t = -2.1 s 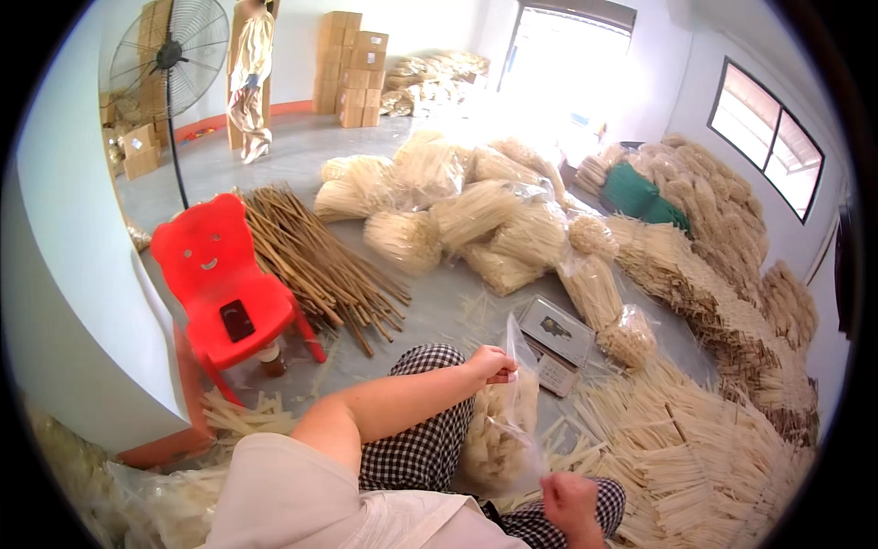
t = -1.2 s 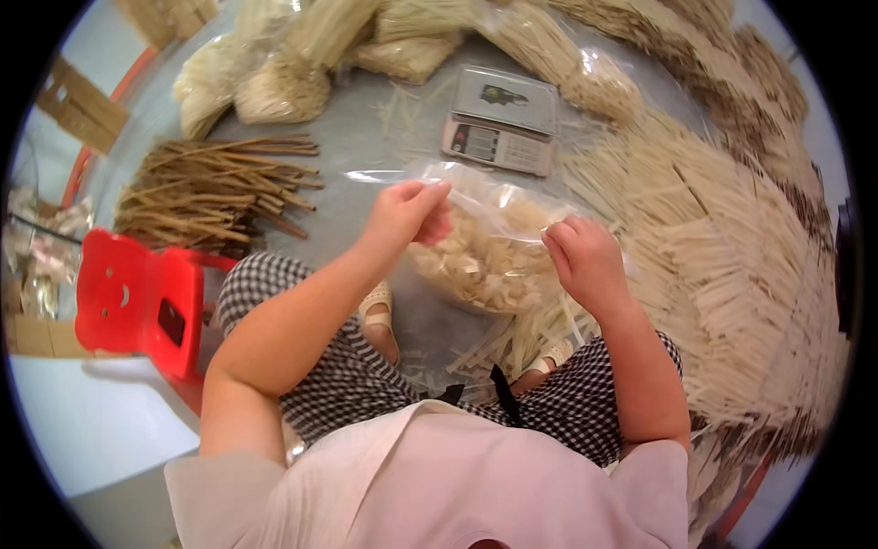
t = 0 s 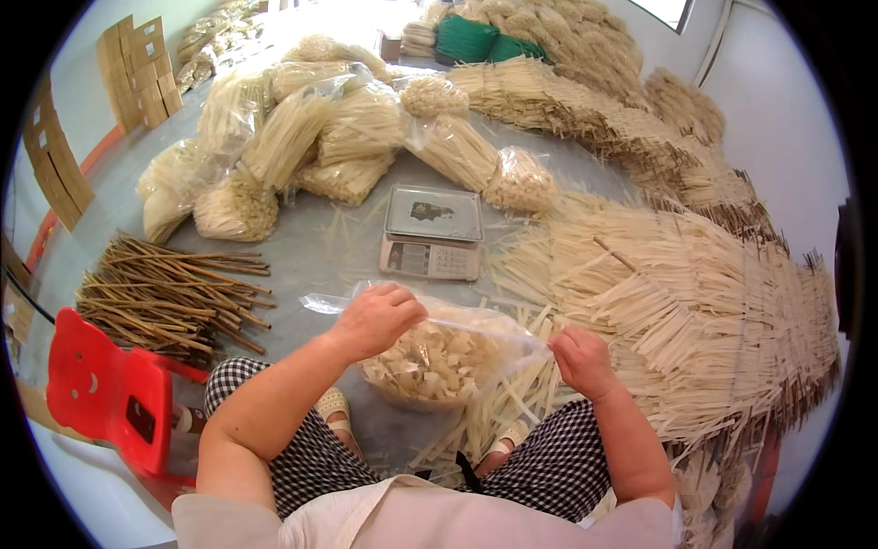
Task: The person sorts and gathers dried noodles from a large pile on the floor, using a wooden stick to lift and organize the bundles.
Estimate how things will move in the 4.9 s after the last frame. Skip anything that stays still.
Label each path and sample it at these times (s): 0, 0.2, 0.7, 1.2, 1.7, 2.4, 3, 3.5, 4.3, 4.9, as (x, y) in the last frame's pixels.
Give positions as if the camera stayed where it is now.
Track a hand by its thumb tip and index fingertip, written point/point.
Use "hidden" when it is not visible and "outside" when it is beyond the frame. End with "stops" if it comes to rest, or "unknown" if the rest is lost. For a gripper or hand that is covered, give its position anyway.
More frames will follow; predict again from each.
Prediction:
clear zip bag of dried noodles: (436, 357) (451, 355) (418, 359) (442, 359) (481, 377) hidden hidden hidden hidden hidden
small bunch of loose dried noodles: (497, 412) (497, 412) (497, 412) (497, 412) (497, 412) (497, 412) (497, 412) (497, 412) (497, 412) (481, 317)
left hand: (418, 321)/(419, 314) (378, 317)/(382, 309) (250, 289)/(250, 284) (324, 287)/(321, 294) (332, 239)/(333, 231) (766, 157)/(755, 148) (488, 247)/(492, 254) (474, 337)/(479, 342) (445, 376)/(431, 366) (457, 387)/(431, 377)
right hand: (557, 348)/(558, 346) (561, 349)/(562, 347) (556, 344)/(556, 340) (489, 354)/(491, 372) (541, 335)/(534, 346) unknown

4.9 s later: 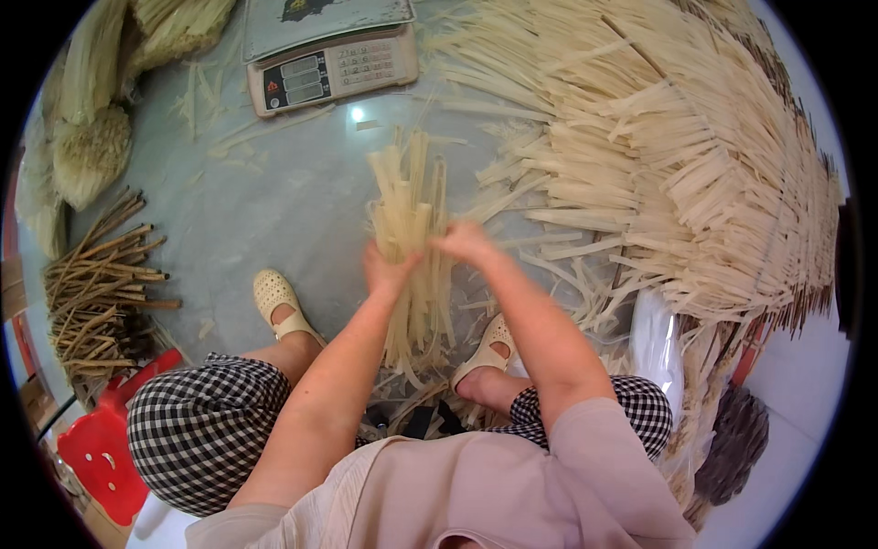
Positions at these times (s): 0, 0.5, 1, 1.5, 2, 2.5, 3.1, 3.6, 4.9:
small bunch of loose dried noodles: (409, 240) (411, 249) (414, 264) (418, 263) (417, 281) (423, 297) (401, 268) (387, 245) (393, 257)
left hand: (419, 255)/(382, 243) (422, 266)/(378, 241) (418, 269)/(378, 244) (421, 266)/(383, 245) (426, 273)/(383, 243) (427, 272)/(383, 244) (409, 251)/(372, 235) (384, 232)/(338, 225) (379, 229)/(333, 221)
right hand: (435, 243)/(445, 233) (400, 169)/(405, 189) (496, 60)/(489, 64) (444, 184)/(457, 168) (374, 213)/(379, 208) (388, 210)/(396, 211) (404, 227)/(406, 244) (495, 214)/(513, 221) (450, 241)/(449, 220)

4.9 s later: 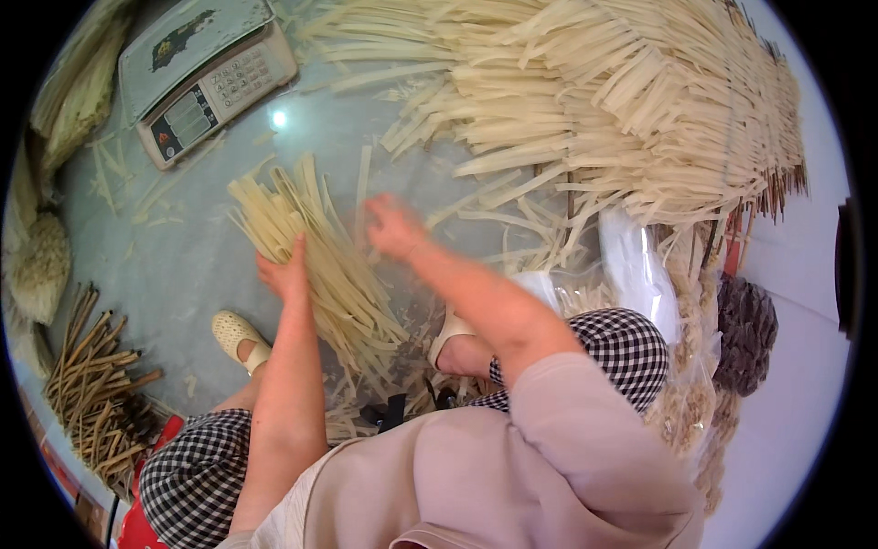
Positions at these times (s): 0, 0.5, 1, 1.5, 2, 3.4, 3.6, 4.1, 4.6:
small bunch of loose dried noodles: (322, 261) (327, 260) (325, 253) (374, 235) (372, 253) stops
thin dark wooden stick: hidden hidden hidden (752, 145) (752, 145) (768, 150) (774, 130) outside (249, 270)
row of folded dried noodles: hidden hidden hidden (705, 138) (705, 138) (714, 132) (706, 112) (607, 6) (269, 286)
left hand: (302, 237)/(259, 246) (295, 241)/(245, 250) (289, 254)/(263, 262) (317, 241)/(315, 235) (336, 264)/(323, 254) (279, 307)/(271, 287) (276, 282)/(270, 257) unknown
right hand: (374, 224)/(366, 203) (517, 213)/(506, 191) (450, 224)/(440, 219) (455, 201)/(425, 183) (507, 218)/(498, 199) (729, 215)/(720, 227) (723, 244)/(718, 246) (710, 271)/(712, 285) (721, 297)/(735, 299)

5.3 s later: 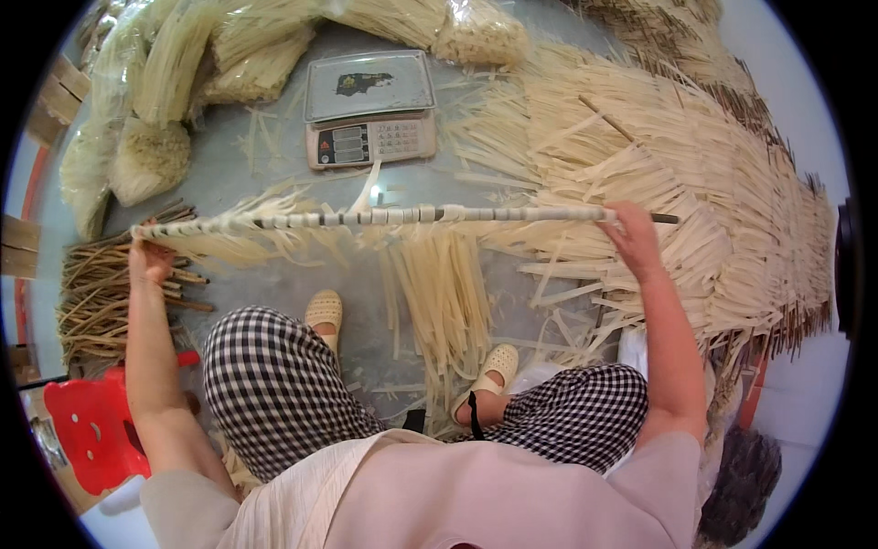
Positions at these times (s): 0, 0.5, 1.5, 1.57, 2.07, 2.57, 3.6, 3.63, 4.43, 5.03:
thin dark wooden stick: (405, 215) (394, 223) (389, 212) (386, 206) (400, 182) (430, 252) (513, 234) (531, 234) (635, 266) (600, 198)
row of folded dried noodles: (384, 233) (372, 233) (388, 234) (385, 227) (417, 234) (412, 290) (383, 293) (381, 294) (399, 297) (421, 283)
left hand: (141, 229)/(152, 221) (168, 247)/(177, 240) (269, 227)/(287, 225) (265, 223)/(285, 220) (259, 191)/(275, 205) (316, 269)/(304, 271) (441, 251)/(445, 245) (437, 254)/(440, 248) (439, 251)/(431, 229) (396, 285)/(356, 284)
right hand: (602, 226)/(608, 213) (586, 190)/(576, 183) (522, 180)/(503, 177) (524, 168)/(500, 166) (595, 182)/(559, 184) (496, 245)/(487, 250) (647, 220)/(644, 223) (662, 222)/(658, 224) (755, 270)/(753, 261) (719, 235)/(707, 226)

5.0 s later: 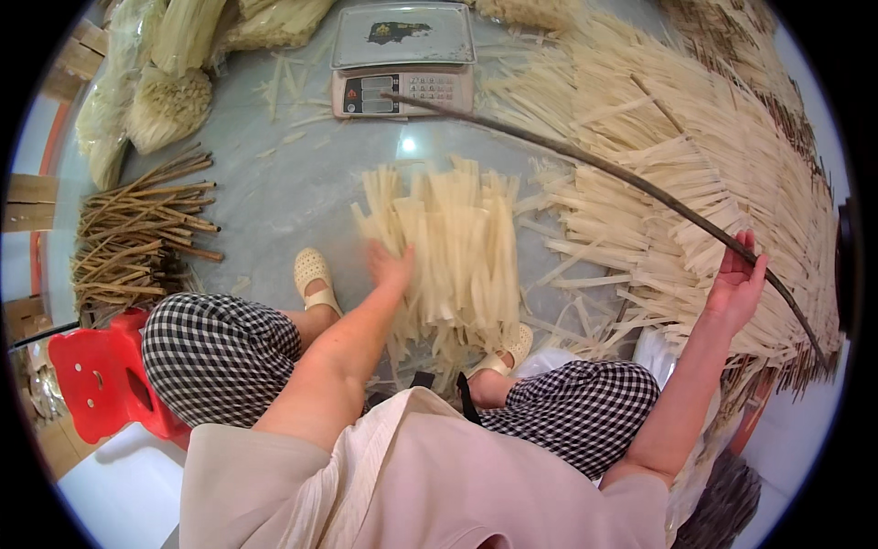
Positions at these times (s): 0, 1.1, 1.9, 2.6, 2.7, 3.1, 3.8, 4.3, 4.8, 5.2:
thin dark wooden stick: (645, 185) (176, 300) hidden hidden hidden hidden hidden hidden hidden hidden
row of folded dried noodles: (439, 247) (453, 257) (453, 257) (442, 261) (444, 270) stops
light bamboo stick draped with noodles: (690, 141) (690, 141) (690, 141) (690, 141) (690, 141) (690, 141) (690, 141) (694, 180) (674, 193) (658, 185)
left hand: (413, 246)/(371, 240) (161, 281)/(158, 276) (337, 159)/(345, 144) (409, 179)/(403, 187) (416, 193)/(410, 200) (319, 225)/(321, 230) (322, 223)/(314, 214) (396, 232)/(398, 224) (407, 230)/(410, 222) (391, 235)/(396, 229)
right hand: (765, 257)/(753, 243) (640, 208)/(627, 192) (554, 192)/(556, 185) (439, 170)/(446, 169) (422, 184)/(428, 182) (498, 192)/(509, 175) (690, 238)/(708, 267) (682, 260)/(675, 271) (690, 232)/(707, 223) (696, 225)/(705, 215)

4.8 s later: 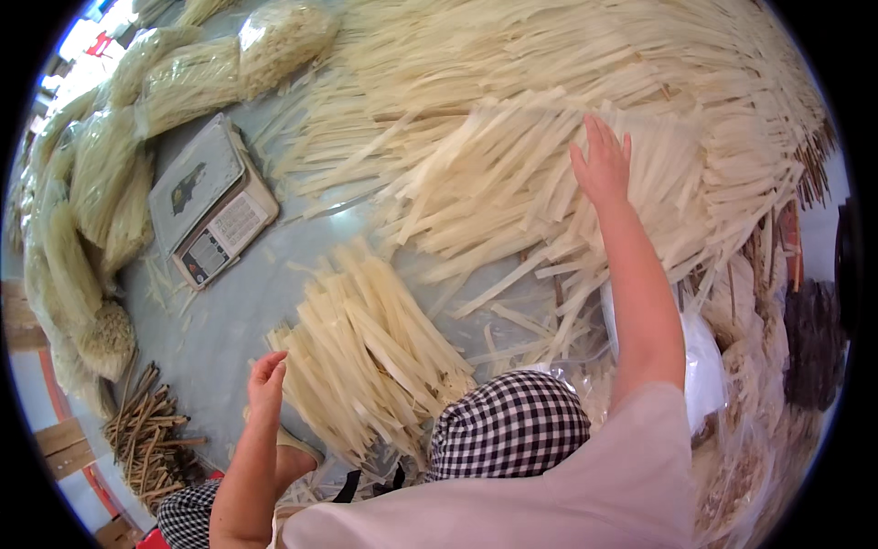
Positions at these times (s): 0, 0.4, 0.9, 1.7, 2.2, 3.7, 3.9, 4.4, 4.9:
light bamboo stick draped with noodles: (549, 110) (533, 113) (510, 148) (412, 222) (344, 240) (382, 315) (345, 275) (326, 259) (303, 240)
left hand: (282, 366)/(283, 356) (277, 376)/(278, 367) (308, 210)/(310, 172) (190, 424)/(187, 409) (114, 452)/(103, 434) (146, 385)/(154, 374) (141, 371)/(149, 363) (164, 343)/(181, 326) (144, 353)/(168, 320)
right hand: (584, 147)/(599, 119) (592, 129)/(596, 108) (609, 153)/(599, 132) (416, 378)/(367, 356) (781, 138)/(736, 109) (704, 192)/(691, 185) (647, 178)/(626, 174) (531, 204)/(502, 196) (419, 212)/(377, 195)

